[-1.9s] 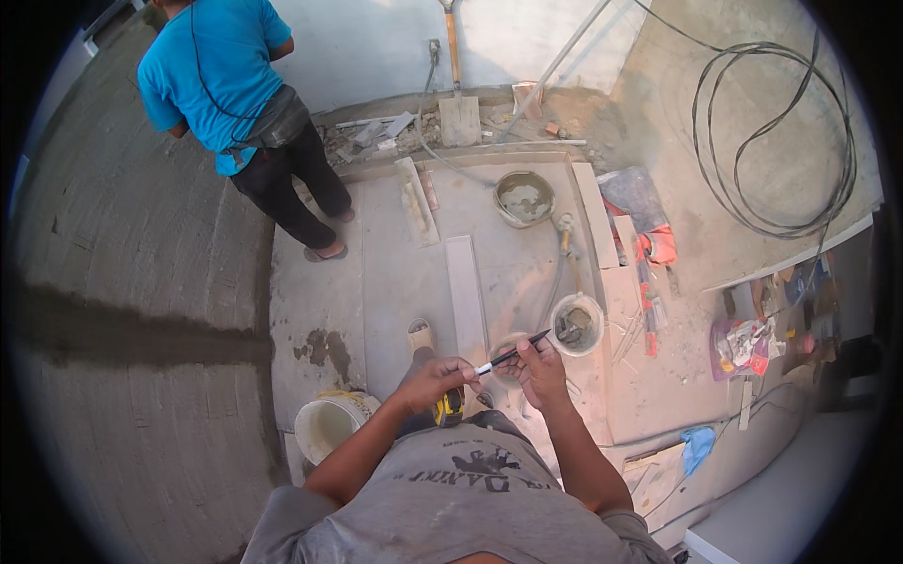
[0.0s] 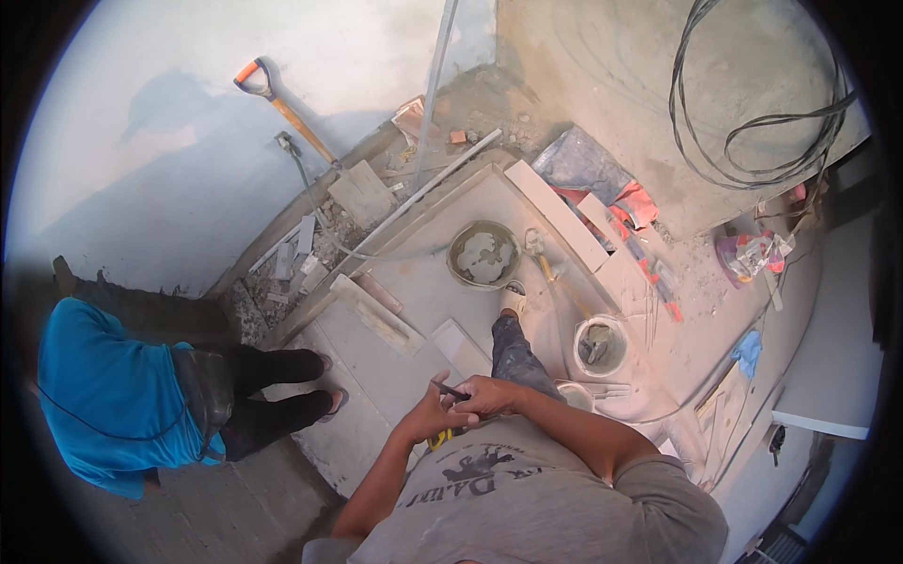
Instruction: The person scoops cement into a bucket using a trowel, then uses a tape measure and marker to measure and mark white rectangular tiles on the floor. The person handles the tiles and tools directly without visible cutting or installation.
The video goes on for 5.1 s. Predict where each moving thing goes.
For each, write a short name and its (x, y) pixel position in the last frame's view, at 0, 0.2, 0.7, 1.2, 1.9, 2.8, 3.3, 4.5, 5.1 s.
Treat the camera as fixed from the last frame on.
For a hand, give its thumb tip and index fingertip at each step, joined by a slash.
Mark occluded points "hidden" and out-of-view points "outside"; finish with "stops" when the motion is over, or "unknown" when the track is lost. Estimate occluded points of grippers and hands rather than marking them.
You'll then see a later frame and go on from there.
black marker with white cap: (451, 392) (478, 311) (593, 154) (522, 260) (506, 289) (509, 279) stops
yellow tape measure: (440, 436) (458, 379) (418, 298) (416, 250) (436, 218) (433, 220) (434, 219) (447, 224) (447, 222)
left hand: (472, 425)/(446, 382) (491, 349)/(474, 336) (451, 269)/(446, 291) (434, 229)/(429, 243) (447, 200)/(441, 212) (443, 202)/(435, 215) (446, 199)/(437, 215) (449, 202)/(444, 218) (451, 200)/(448, 215)
right hand: (450, 416)/(446, 407) (481, 329)/(483, 329) (576, 156)/(578, 164) (510, 259)/(514, 267) (501, 284)/(496, 293) (503, 274)/(496, 282) stops

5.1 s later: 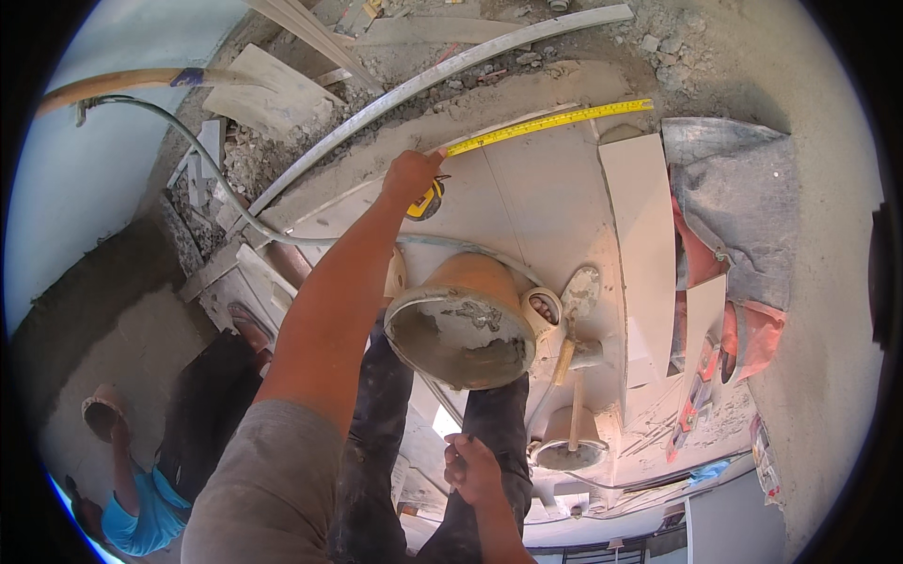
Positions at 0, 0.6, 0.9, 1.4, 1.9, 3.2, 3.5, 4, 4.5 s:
black marker with white cap: (460, 446) (462, 442) (465, 442) (473, 442) (477, 433) (504, 125) (493, 120) (520, 133) (516, 135)
yellow tape measure: (425, 202) (407, 196) (408, 196) (422, 198) (426, 198) (416, 199) (411, 196) (428, 196) (433, 195)
right hand: (462, 438)/(449, 442) (455, 437)/(441, 440) (459, 438)/(445, 441) (470, 437)/(456, 441) (479, 427)/(468, 418) (481, 125)/(481, 129) (475, 129)/(482, 133) (493, 138)/(493, 133) (491, 139)/(490, 134)

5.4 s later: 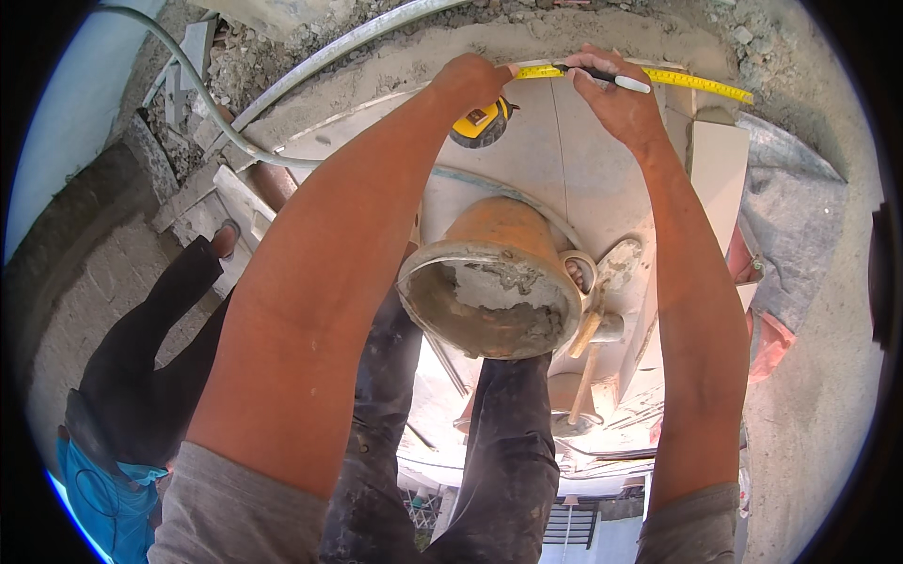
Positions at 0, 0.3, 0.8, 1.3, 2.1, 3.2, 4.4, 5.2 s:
black marker with white cap: (607, 76) (636, 121) (564, 473) (505, 489) (524, 477) (476, 456) (505, 466) (446, 502)
yellow tape measure: (478, 123) (477, 123) (466, 131) (367, 358) (312, 479) (322, 456) (339, 462) (263, 415)
left hand: (512, 77)/(502, 87) (519, 74)/(500, 93) (530, 86)/(499, 119) (417, 296)/(400, 327) (298, 442)/(318, 455) (321, 426)/(332, 436) (338, 429)/(349, 440) (257, 392)/(269, 401)
right hand: (575, 70)/(570, 61) (601, 107)/(597, 96) (548, 451)/(553, 438) (504, 472)/(519, 451) (522, 466)/(535, 449) (477, 447)/(491, 433) (506, 455)/(521, 439) (446, 497)/(457, 496)

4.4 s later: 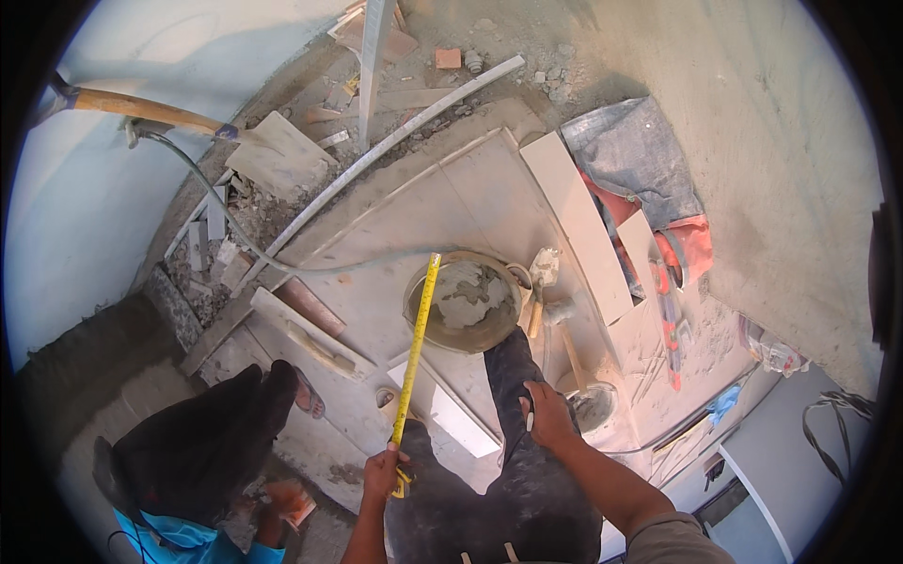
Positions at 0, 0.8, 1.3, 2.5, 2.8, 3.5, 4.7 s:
black marker with white cap: (531, 415) (521, 526) (473, 533) (449, 489) (476, 470) (486, 454) (483, 433)
yellow tape measure: (401, 482) (321, 489) (328, 486) (326, 449) (360, 420) (413, 395) (418, 383)
left hand: (391, 445)/(404, 462) (313, 462)/(325, 474) (333, 464)/(335, 474) (353, 441)/(335, 434) (382, 417)/(365, 411) (437, 396)/(421, 386) (446, 388)/(429, 378)
right hand: (525, 403)/(530, 387) (518, 520)/(528, 516) (469, 526)/(472, 522) (443, 490)/(439, 492) (471, 468)/(468, 470) (498, 448)/(492, 451) (477, 424)/(476, 422)

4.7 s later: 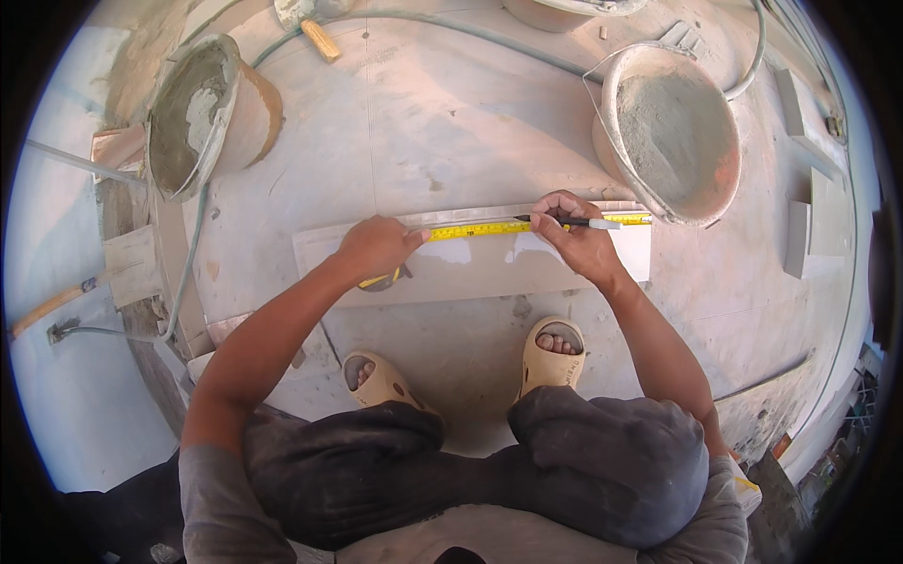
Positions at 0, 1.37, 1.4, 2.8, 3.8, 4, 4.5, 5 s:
black marker with white cap: (571, 221) (512, 226) (512, 227) (680, 299) (667, 278) (680, 283) (527, 301) (518, 310)
yellow tape measure: (378, 278) (388, 284) (387, 284) (397, 361) (393, 346) (394, 353) (400, 350) (402, 349)
left hand: (425, 236)/(396, 256) (430, 241)/(404, 259) (430, 239)/(404, 258) (439, 329)/(420, 346) (432, 314)/(407, 327) (433, 315)/(407, 335) (438, 310)/(414, 333) (439, 309)/(414, 325)
right hand: (535, 219)/(536, 220) (482, 228)/(481, 226) (481, 227)/(481, 225) (665, 297)/(660, 302) (650, 282)/(645, 278) (669, 275)/(657, 274) (496, 298)/(496, 294) (490, 307)/(489, 301)

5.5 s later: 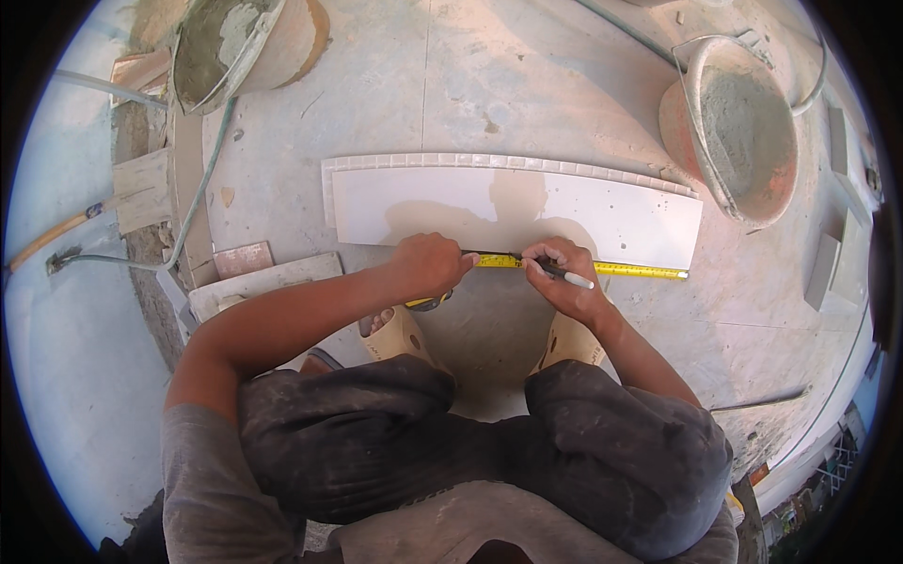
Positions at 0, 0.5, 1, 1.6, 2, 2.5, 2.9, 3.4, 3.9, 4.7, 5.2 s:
black marker with white cap: (559, 272) (579, 270) (688, 275) (623, 241) (631, 243) (676, 393) (660, 546) (701, 550) (715, 550) (787, 515) hidden
yellow tape measure: (427, 299) (427, 299) (422, 297) (392, 181) (375, 108) stops
long white glossy tile: (518, 213) (518, 213) (518, 213) (518, 213) (516, 224) (508, 253) (510, 487) (675, 526) hidden hidden (854, 334)
left hand: (474, 261)/(442, 275) (474, 262)/(442, 276) (483, 293)/(461, 268) (433, 132)/(414, 90) (464, 259)/(474, 179) (446, 304)/(483, 211) outside/(437, 487) outside unknown
right hand: (529, 265)/(529, 260) (541, 262)/(542, 266) (670, 240)/(638, 274) (612, 255)/(627, 238) (620, 255)/(632, 238) (664, 402)/(670, 399) (654, 556)/outside (700, 557)/(679, 558) (717, 555)/(699, 559) (789, 511)/(784, 515) unknown

